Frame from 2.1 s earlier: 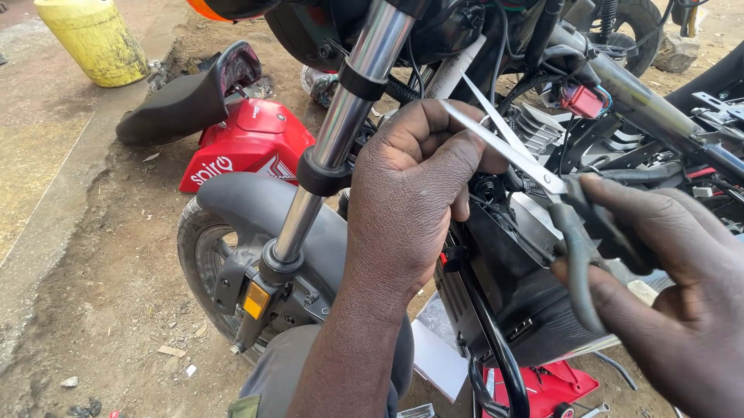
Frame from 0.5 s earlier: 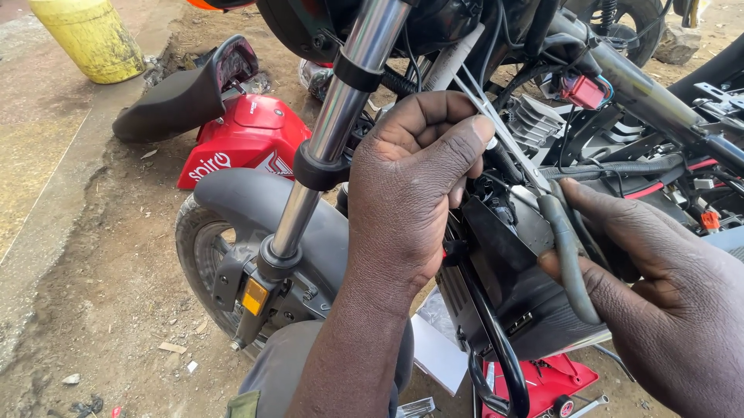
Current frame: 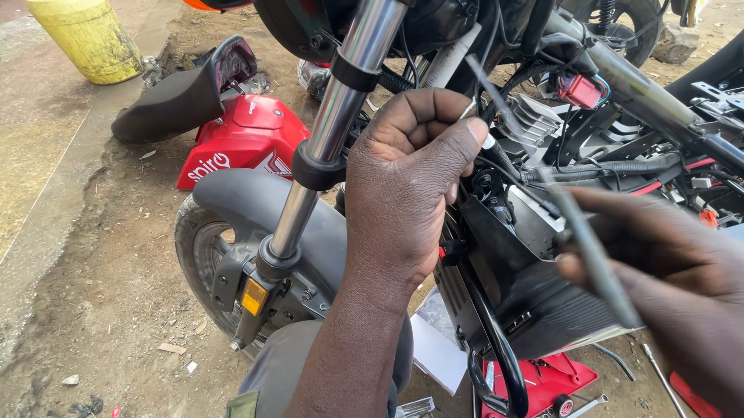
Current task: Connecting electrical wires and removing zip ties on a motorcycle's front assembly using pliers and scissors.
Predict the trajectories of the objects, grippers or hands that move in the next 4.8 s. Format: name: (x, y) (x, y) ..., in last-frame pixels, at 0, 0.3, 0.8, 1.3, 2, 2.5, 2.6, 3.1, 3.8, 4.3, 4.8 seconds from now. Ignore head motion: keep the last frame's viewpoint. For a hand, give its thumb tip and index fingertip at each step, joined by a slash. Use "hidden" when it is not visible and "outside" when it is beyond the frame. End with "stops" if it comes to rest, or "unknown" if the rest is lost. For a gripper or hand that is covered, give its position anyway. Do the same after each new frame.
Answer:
grey-handled scissors: (552, 186) (600, 206) (650, 227) (647, 220) (638, 193) stops
thin black wire with connector: (509, 180) (502, 175) (520, 178) (483, 127) (483, 126) (483, 125) (474, 123) (480, 125) (469, 122) (467, 172) (475, 180)
long black cable with stripped end: (491, 49) (495, 47) (506, 34) (499, 30) (486, 35) (483, 37) (483, 34) (494, 32) (493, 35) (485, 39) (486, 35)
left hand: (478, 126)/(468, 113) (472, 114)/(463, 108) (478, 133)/(477, 124) (479, 134)/(488, 119) (470, 130)/(488, 113) (473, 128)/(486, 110) (467, 128)/(478, 106) (465, 130)/(483, 108) (469, 126)/(469, 125) (454, 130)/(453, 125) (460, 132)/(461, 137)

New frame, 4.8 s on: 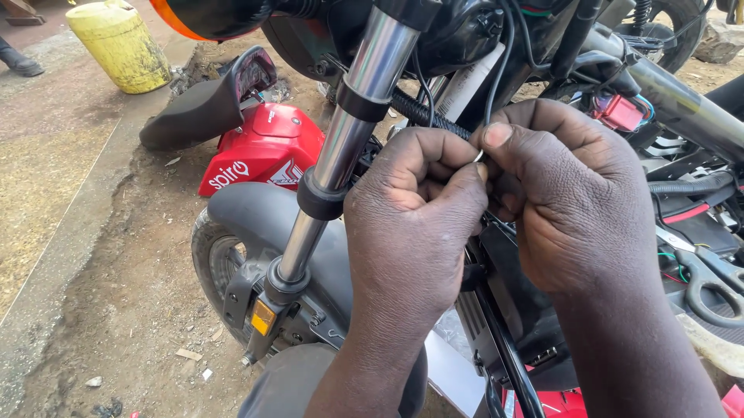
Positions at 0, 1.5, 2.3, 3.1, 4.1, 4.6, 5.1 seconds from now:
grey-handled scissors: (693, 253) (693, 253) (693, 253) (693, 253) (693, 253) outside outside
thin black wire with connector: (491, 218) (485, 215) (483, 228) (487, 228) (491, 237) (561, 222) (545, 227)
long black cable with stripped end: (503, 64) (497, 63) (493, 66) (501, 64) (503, 83) (521, 66) (530, 50)
left hand: (475, 165)/(474, 172) (473, 169)/(486, 159) (471, 171)/(485, 161) (492, 171)/(500, 156) (479, 145)/(474, 155) (492, 167)/(502, 152) (500, 161)/(514, 140)
right hand: (496, 134)/(488, 148) (511, 154)/(504, 149) (507, 160)/(497, 146) (523, 161)/(513, 150) outside outside (717, 304)/outside

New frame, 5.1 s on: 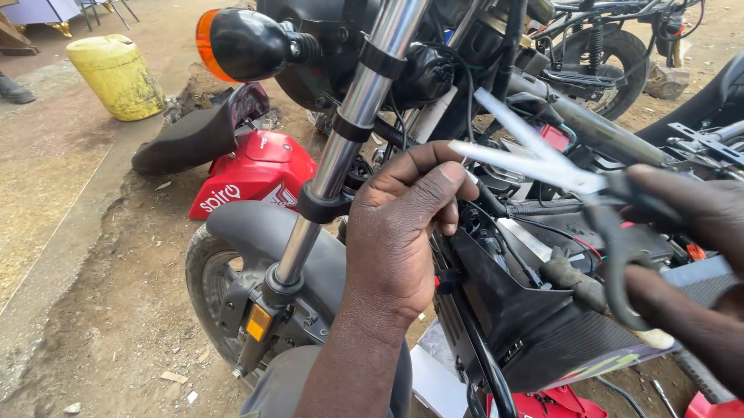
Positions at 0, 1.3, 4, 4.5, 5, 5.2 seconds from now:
grey-handled scissors: (591, 185) (543, 165) hidden hidden (611, 203) (583, 207)
thin black wire with connector: (488, 218) (501, 206) (519, 174) (503, 201) (489, 226) (484, 236)
left hand: (453, 170)/(464, 155) (429, 160)/(435, 162) (443, 174)/(446, 163) (436, 178)/(417, 148) (438, 160)/(442, 165) (447, 169)/(448, 169)
right hand: (618, 276)/(641, 171) (574, 261)/(579, 183) unknown

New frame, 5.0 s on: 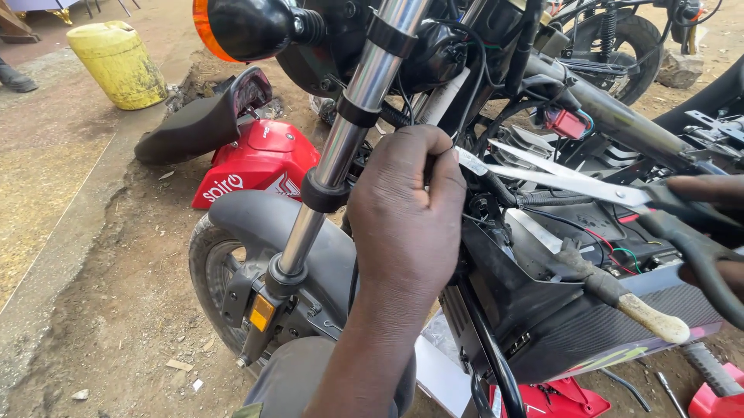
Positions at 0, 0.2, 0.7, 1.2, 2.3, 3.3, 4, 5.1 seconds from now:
grey-handled scissors: (628, 197) (598, 202) (584, 187) (562, 179) (545, 188) (524, 201) (529, 192) (509, 202)
thin black wire with connector: (497, 222) (491, 232) (511, 225) (506, 215) (507, 209) hidden (487, 208) (477, 220)
left hand: (444, 152)/(448, 157) (453, 161)/(454, 161) (452, 164)/(450, 154) (446, 163)/(440, 149) (448, 165)/(457, 160) (472, 158)/(452, 156) (464, 156)/(455, 143) (464, 151)/(446, 148)
right hand: (674, 260)/(669, 182) (663, 266)/(649, 182) (652, 244)/(633, 176) (617, 238)/(606, 172) (579, 242)/(580, 181) (553, 259)/(541, 198) (557, 258)/(555, 183) (540, 271)/(520, 205)

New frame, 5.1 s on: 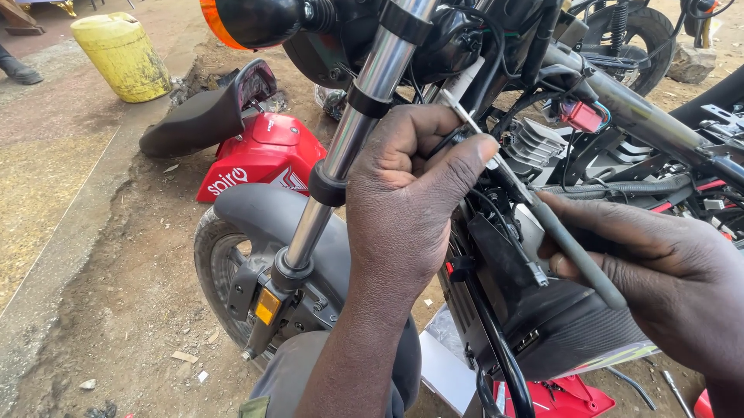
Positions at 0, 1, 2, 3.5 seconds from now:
grey-handled scissors: (525, 195) (534, 187) (569, 170) (740, 239)
thin black wire with connector: (496, 212) (494, 212) (518, 210) (459, 217)
left hand: (484, 142)/(464, 138) (483, 143)/(468, 139) (454, 140)/(460, 129) (445, 140)/(443, 145)
right hand: (558, 266)/(537, 199) (560, 247)/(557, 180) (597, 254)/(604, 169) outside

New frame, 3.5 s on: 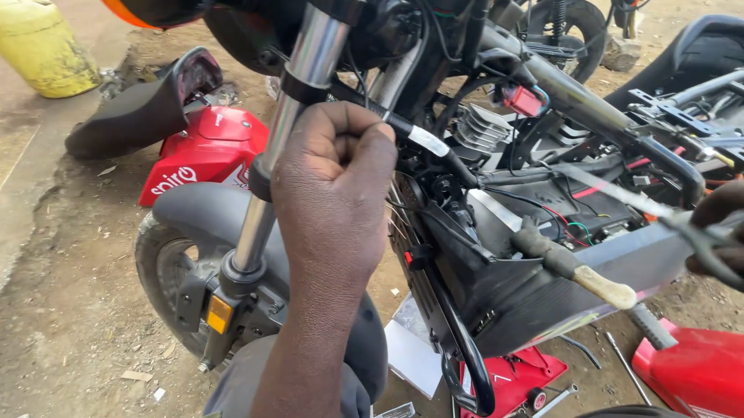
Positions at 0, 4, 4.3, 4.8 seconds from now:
knife with wrapped handle: (541, 246) (575, 199) (575, 201) (575, 211)
thin black wire with connector: (402, 209) (464, 170) (468, 172) (456, 203)
long black cable with stripped end: (414, 64) (423, 54) (427, 52) (419, 41)
left hand: (383, 129)/(382, 135) (398, 133)/(390, 124) (395, 124)/(368, 106) (358, 106)/(376, 98)
right hand: (696, 227)/(696, 240) (619, 257)/(591, 175) (610, 259)/(593, 177) (629, 256)/(588, 192)

